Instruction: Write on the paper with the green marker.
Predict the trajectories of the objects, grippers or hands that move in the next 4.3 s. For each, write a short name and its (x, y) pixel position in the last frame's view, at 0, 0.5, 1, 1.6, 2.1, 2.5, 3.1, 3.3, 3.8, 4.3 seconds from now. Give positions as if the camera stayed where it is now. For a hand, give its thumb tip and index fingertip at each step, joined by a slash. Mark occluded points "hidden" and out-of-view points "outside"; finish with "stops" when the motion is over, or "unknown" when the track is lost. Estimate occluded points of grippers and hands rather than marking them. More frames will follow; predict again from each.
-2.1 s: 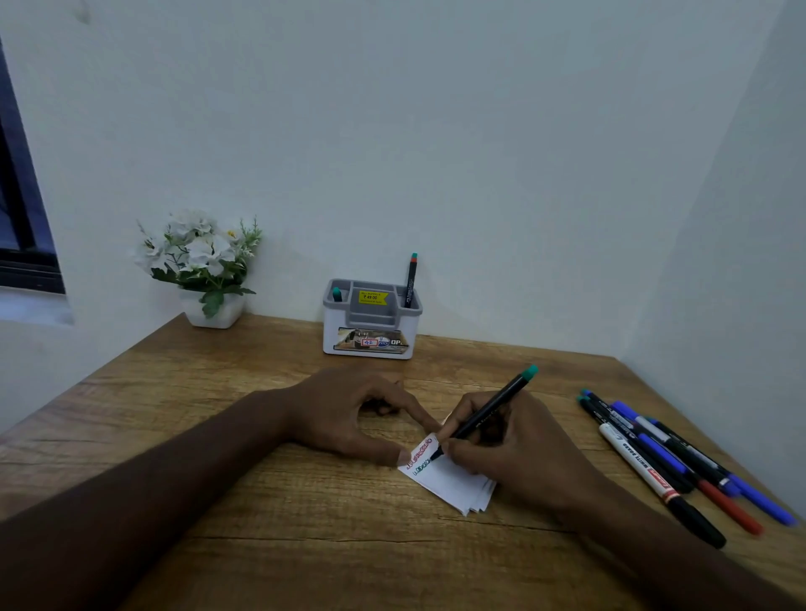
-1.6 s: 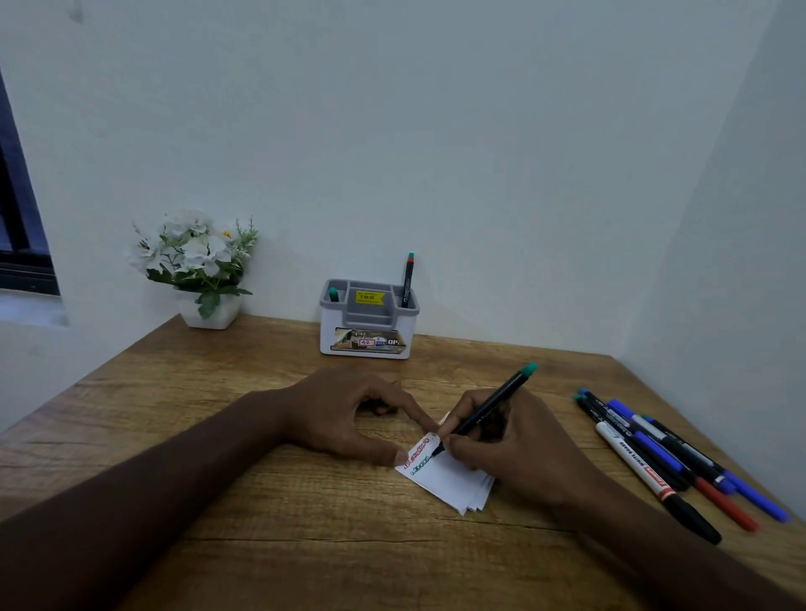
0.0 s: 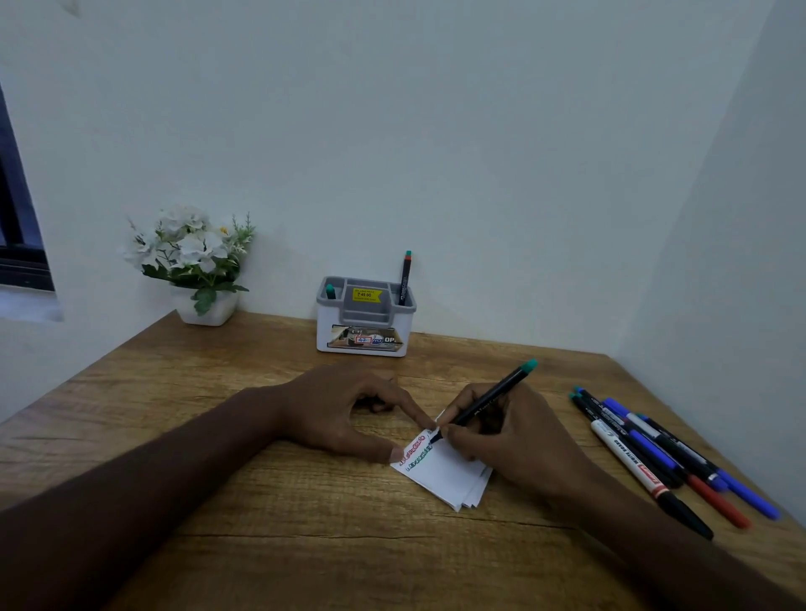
green marker with black barrel: (485, 401) (491, 399) (537, 367) (513, 369) (506, 363) (476, 379) (422, 309) (313, 220) (341, 221) (348, 269)
left hand: (408, 446)/(437, 413) (409, 447)/(439, 414) (394, 378)/(408, 384) (421, 377)/(436, 373) (416, 375)/(435, 356) (446, 396)/(456, 382) (414, 344)/(415, 327) (327, 244)/(321, 233) (342, 236)/(335, 230) (340, 245)/(332, 231)
right hand: (444, 428)/(442, 424) (448, 428)/(449, 428) (507, 365)/(491, 367) (499, 366)/(495, 362) (497, 359)/(487, 358) (460, 382)/(458, 374) (471, 353)/(466, 325) (459, 374)/(462, 361) (461, 395)/(460, 385) (507, 373)/(504, 382)

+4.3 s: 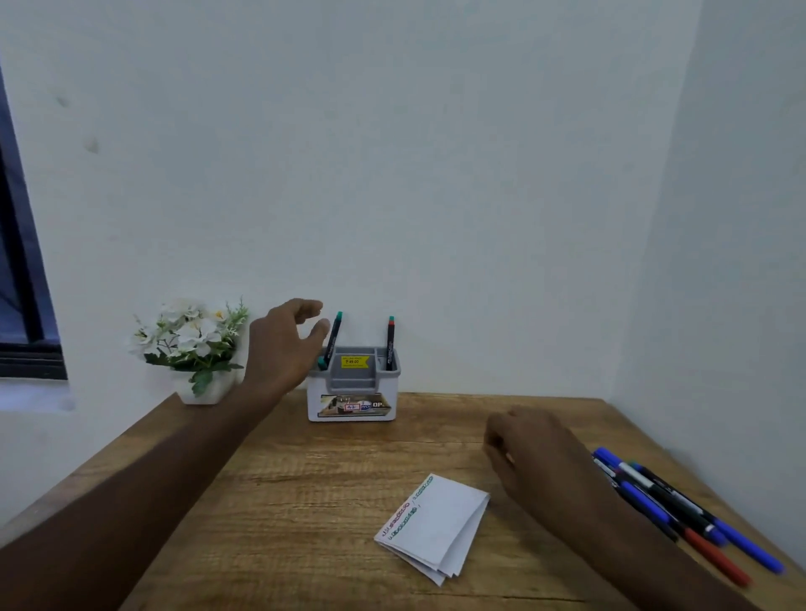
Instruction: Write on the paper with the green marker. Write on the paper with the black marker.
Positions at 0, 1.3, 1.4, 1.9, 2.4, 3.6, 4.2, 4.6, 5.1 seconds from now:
white whiteboard marker: hidden (540, 524) (539, 523) (415, 457) (404, 465) (425, 474) (423, 477) (431, 473) (439, 466)
left hand: (323, 321)/(316, 308) (432, 498)/(441, 482) (431, 498)/(440, 482) (424, 449)/(446, 430) (425, 453)/(437, 463) (430, 537)/(433, 467) (427, 535)/(428, 470) stops
right hand: (487, 433)/(485, 442) (509, 474)/(542, 477) (513, 485)/(540, 489) (437, 442)/(437, 432) (426, 444)/(413, 444) (436, 487)/(433, 479) (436, 488)/(433, 482) (440, 482)/(437, 473) (446, 478)/(443, 470)

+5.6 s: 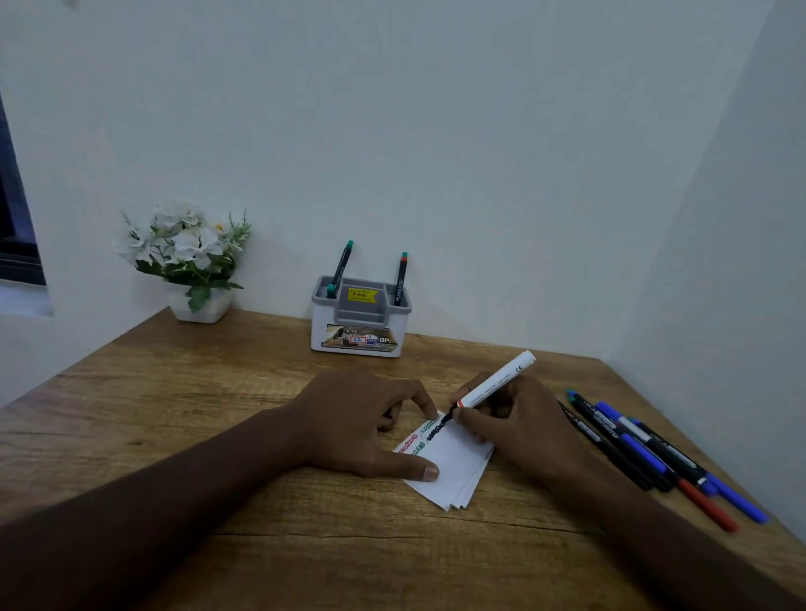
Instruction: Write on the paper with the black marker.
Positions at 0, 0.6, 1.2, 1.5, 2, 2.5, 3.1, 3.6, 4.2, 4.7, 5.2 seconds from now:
white whiteboard marker: (491, 385) (494, 383) (521, 368) (504, 365) (483, 377) (463, 378) (475, 367) (462, 363) (398, 248) (404, 284) (404, 284)
left hand: (442, 465)/(438, 406) (438, 467)/(435, 408) (410, 387)/(420, 376) (399, 376)/(422, 346) (415, 399)/(427, 327) (416, 401)/(432, 329) (432, 385)/(433, 375) (445, 370)/(451, 349) (403, 257)/(390, 261) (433, 343)/(433, 318) (445, 442)/(450, 413)
right hand: (456, 409)/(457, 402) (460, 405)/(462, 396) (484, 382)/(487, 370) (492, 364)/(475, 360) (482, 377)/(472, 371) (474, 377)/(462, 369) (478, 361)/(463, 361) (458, 364)/(461, 350) (467, 370)/(468, 368) (571, 382)/(585, 391) (557, 404)/(571, 414)

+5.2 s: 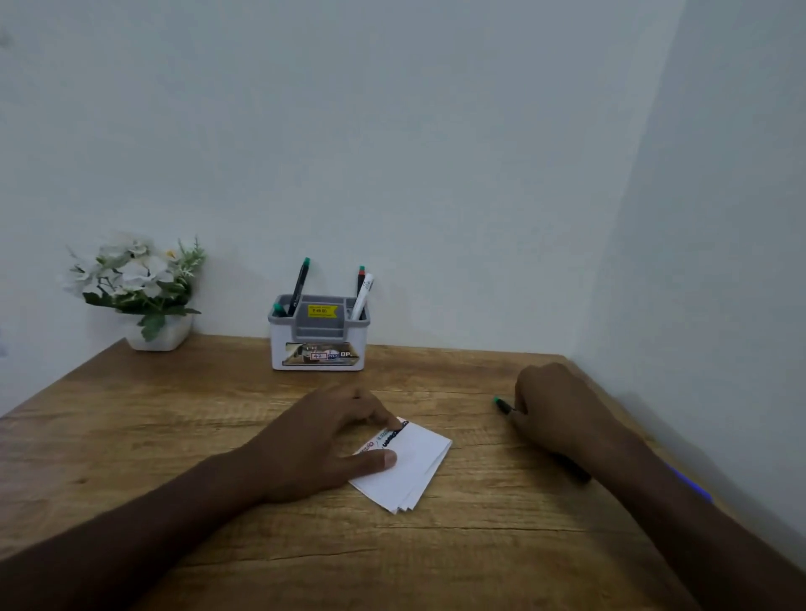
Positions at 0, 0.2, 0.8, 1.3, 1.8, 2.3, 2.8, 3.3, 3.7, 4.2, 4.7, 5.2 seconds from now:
black marker with teal end: (542, 440) (486, 371) (383, 392) (384, 385) (395, 399) (400, 434) (401, 435) (401, 432) (406, 429) (408, 427) (414, 421) (416, 419)
left hand: (396, 451)/(404, 422) (400, 453)/(407, 422) (382, 401)/(410, 390) (385, 397)/(402, 383) (364, 451)/(390, 430) (360, 447)/(380, 419) stops
right hand: (512, 405)/(525, 413) (482, 342)/(493, 347) (388, 398)/(387, 387) (400, 382)/(392, 377) (415, 366)/(410, 373) (379, 443)/(376, 444) (387, 456)/(375, 452) (384, 454)/(376, 448) (388, 451)/(381, 448) (391, 448)/(385, 448) (396, 442)/(389, 443) (400, 438)/(394, 437)

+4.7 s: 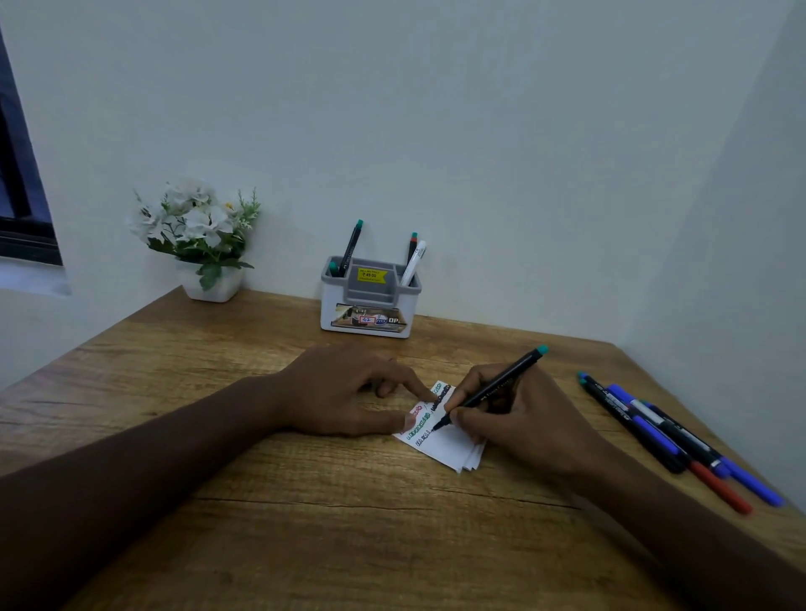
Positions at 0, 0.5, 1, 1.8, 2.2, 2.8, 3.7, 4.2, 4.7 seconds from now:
black marker with teal end: (491, 387) (492, 385) (492, 385) (498, 380) (542, 346) (504, 351) (466, 362) (448, 324) (330, 202)
left hand: (415, 412)/(436, 386) (416, 414)/(438, 387) (415, 414)/(437, 388) (417, 412)/(437, 387) (383, 366)/(409, 352) (412, 365)/(427, 366) (433, 378)/(446, 359) (430, 347)/(439, 324) (337, 212)/(329, 219)
right hand: (452, 410)/(446, 410) (456, 406)/(451, 404) (456, 405)/(450, 401) (460, 397)/(459, 399) (495, 358)/(495, 349) (488, 354)/(485, 343) (465, 357)/(458, 350) (480, 334)/(477, 325) (480, 360)/(483, 347)

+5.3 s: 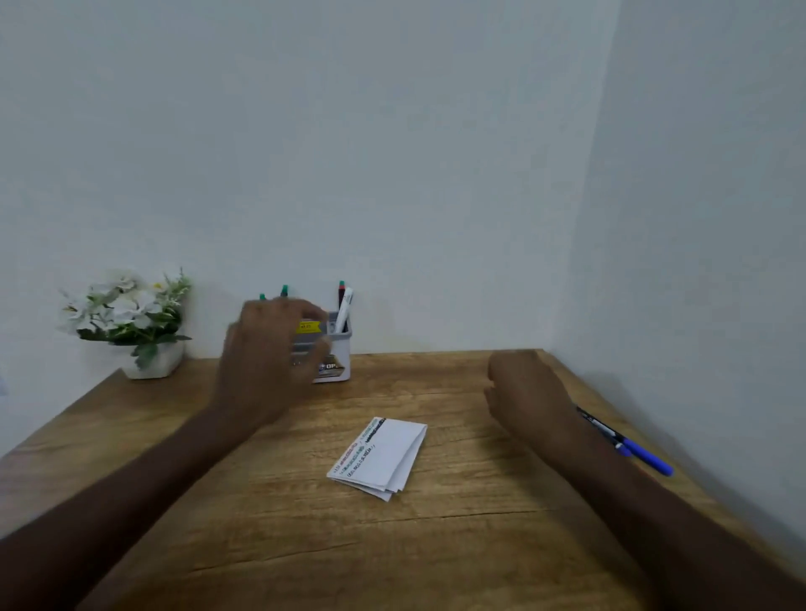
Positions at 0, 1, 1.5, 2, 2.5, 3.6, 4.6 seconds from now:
black marker with teal end: hidden (407, 372) (375, 393) (399, 373) (417, 390) (422, 408) (426, 402)
left hand: (329, 343)/(324, 319) (372, 409)/(383, 380) (364, 405)/(374, 405) (365, 410)/(369, 382) (381, 479)/(393, 410) stops
right hand: (496, 381)/(494, 382) (412, 366)/(412, 368) (376, 394)/(367, 381) (414, 356)/(399, 362) (390, 403)/(384, 398) (395, 428)/(394, 432) (401, 422)/(399, 427)

